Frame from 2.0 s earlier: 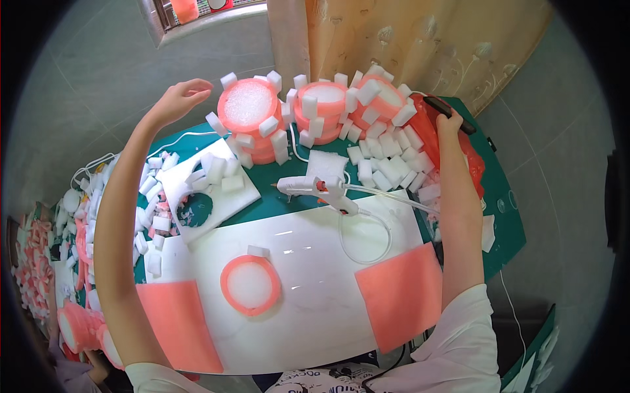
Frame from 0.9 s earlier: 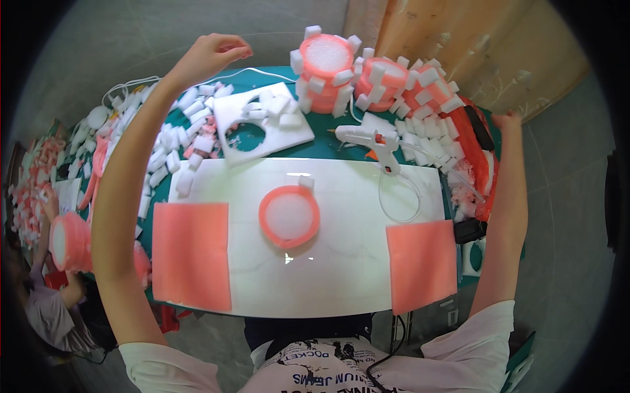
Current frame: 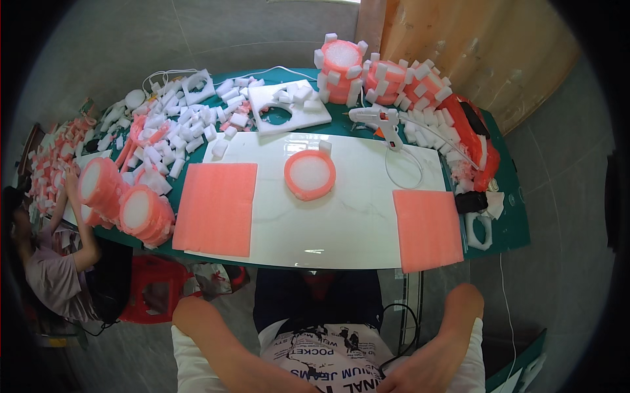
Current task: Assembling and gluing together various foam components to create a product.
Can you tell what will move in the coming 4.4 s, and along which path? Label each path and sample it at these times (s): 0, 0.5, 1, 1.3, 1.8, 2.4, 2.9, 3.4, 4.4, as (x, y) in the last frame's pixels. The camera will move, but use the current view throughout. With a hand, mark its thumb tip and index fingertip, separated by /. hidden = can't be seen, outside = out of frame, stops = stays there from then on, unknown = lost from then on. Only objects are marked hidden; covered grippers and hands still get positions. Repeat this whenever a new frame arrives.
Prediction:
white hot glue gun: (380, 120) (380, 120) (382, 120) (388, 114) (357, 186) (355, 194) (349, 197) stops
left hand: outside (325, 164)/(321, 122) (323, 172)/(325, 152) (320, 172)/(319, 152) stops
right hand: outside (383, 180)/(385, 179) (376, 133)/(392, 123) (382, 129)/(394, 123) (359, 182)/(369, 175) (366, 182)/(373, 180) (362, 188)/(369, 184) (363, 188)/(368, 182) (358, 183)/(372, 181)

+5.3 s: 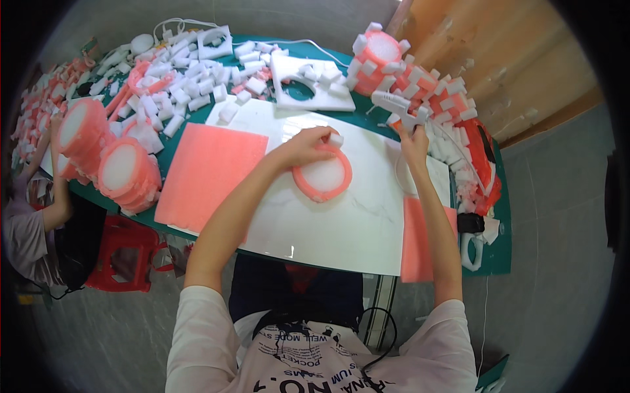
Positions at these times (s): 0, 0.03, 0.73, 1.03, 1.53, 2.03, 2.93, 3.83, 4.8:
small white foam block: hidden hidden hidden hidden hidden hidden (176, 85) (333, 206) (318, 199)
right hand: (399, 125)/(409, 120) (396, 124)/(407, 119) (398, 128)/(410, 119) (399, 131)/(409, 118) (400, 137)/(414, 126) (289, 115)/(284, 104) (179, 87)/(175, 76) (329, 218)/(332, 199) (315, 210)/(324, 197)

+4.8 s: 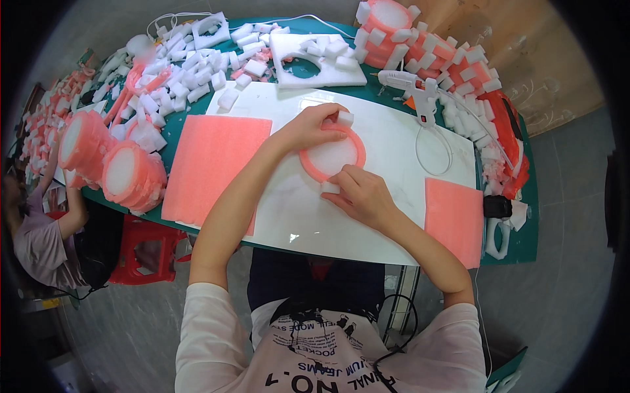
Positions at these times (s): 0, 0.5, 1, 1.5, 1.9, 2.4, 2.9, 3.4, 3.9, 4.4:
right hand: (328, 199)/(336, 185) (327, 193)/(333, 174) (328, 194)/(330, 177) (337, 194)/(318, 187) (332, 195)/(318, 181) (325, 193)/(319, 172) stops

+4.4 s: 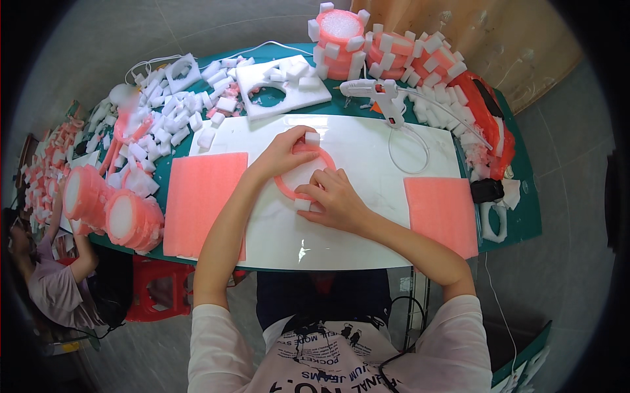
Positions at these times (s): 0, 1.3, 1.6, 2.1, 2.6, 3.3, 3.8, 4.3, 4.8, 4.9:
right hand: (304, 213)/(301, 194) (304, 215)/(302, 195) (303, 216)/(298, 192) (302, 213)/(297, 192) (303, 215)/(299, 190) (327, 179)/(320, 163) (332, 160)/(327, 152) (331, 160)/(331, 156) stops

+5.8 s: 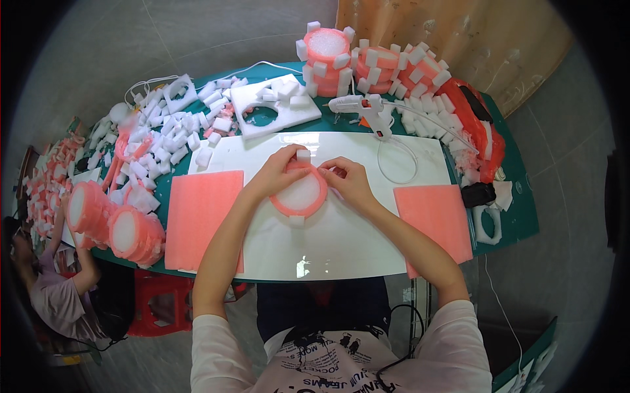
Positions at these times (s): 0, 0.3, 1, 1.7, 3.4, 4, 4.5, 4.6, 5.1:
right hand: (322, 174)/(321, 170) (325, 174)/(324, 172) (328, 184)/(324, 178) (333, 177)/(333, 176) (330, 185)/(328, 178) (332, 178)/(331, 180) (371, 134)/(369, 134) (374, 130)/(371, 131) (290, 101)/(290, 101)

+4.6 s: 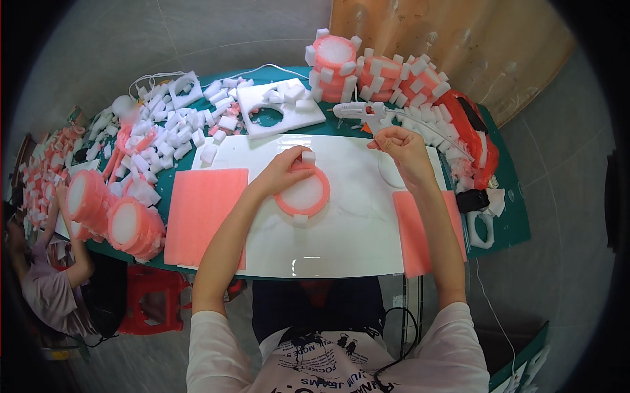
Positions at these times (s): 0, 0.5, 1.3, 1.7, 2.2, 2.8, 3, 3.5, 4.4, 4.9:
right hand: (378, 135)/(375, 136) (298, 103)/(297, 104) (281, 106)/(271, 105) (296, 195)/(294, 174) (302, 227)/(296, 205) stops

